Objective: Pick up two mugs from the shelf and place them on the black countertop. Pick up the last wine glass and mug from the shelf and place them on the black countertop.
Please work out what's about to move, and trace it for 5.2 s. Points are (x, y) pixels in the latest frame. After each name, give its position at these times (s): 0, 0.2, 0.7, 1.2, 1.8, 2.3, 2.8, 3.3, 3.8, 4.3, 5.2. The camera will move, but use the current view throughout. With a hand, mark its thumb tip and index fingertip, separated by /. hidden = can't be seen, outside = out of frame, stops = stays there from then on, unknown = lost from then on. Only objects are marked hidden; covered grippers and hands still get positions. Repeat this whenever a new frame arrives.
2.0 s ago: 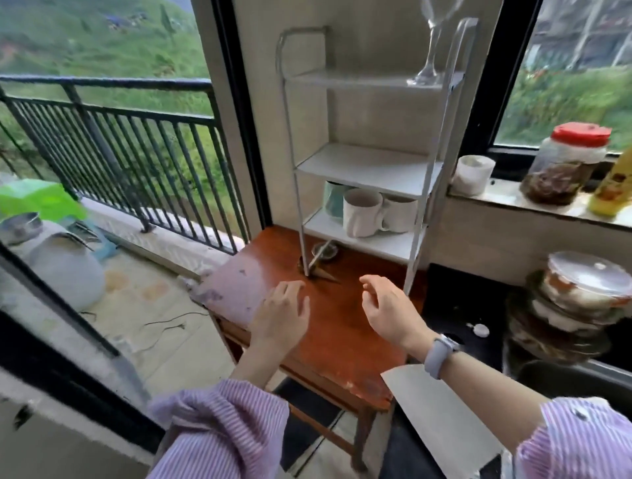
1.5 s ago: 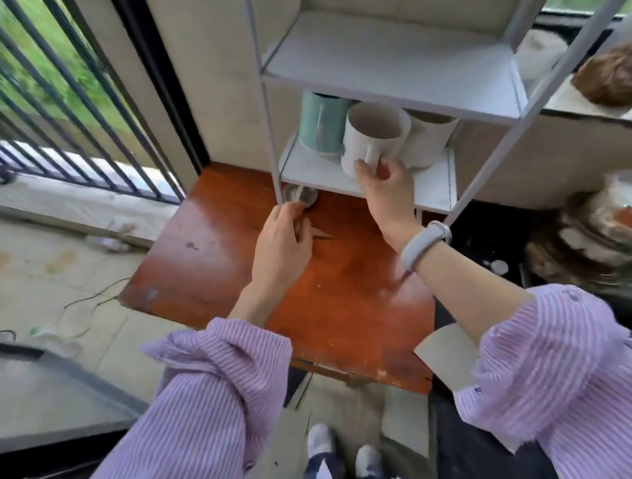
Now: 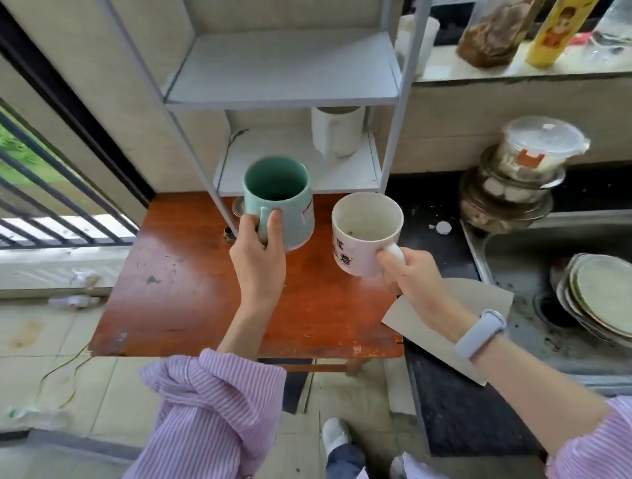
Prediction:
mint green mug: (279, 201) (338, 246) outside hidden hidden hidden hidden hidden hidden hidden hidden
white mug with purple print: (366, 233) (422, 269) outside hidden hidden hidden hidden hidden hidden hidden hidden
left hand: (278, 213)/(276, 227) (329, 252)/(326, 267) outside unknown
right hand: (379, 247)/(394, 278) (435, 288)/(455, 321) outside unknown

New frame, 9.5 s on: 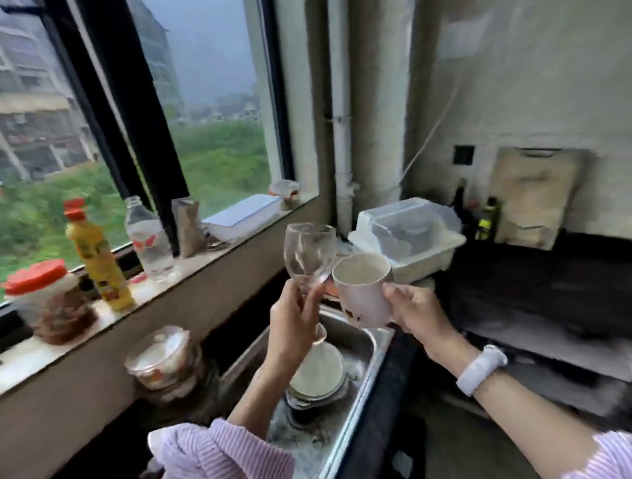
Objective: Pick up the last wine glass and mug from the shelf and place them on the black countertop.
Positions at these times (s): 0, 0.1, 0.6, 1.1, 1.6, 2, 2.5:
white mug with orange print: (363, 289) (427, 284) outside outside outside outside outside
clear wine glass: (310, 265) (366, 252) outside outside outside outside outside
left hand: (322, 284)/(319, 287) (371, 273)/(367, 274) outside outside outside outside outside
right hand: (385, 283)/(408, 307) (437, 280)/(461, 307) outside outside outside outside outside

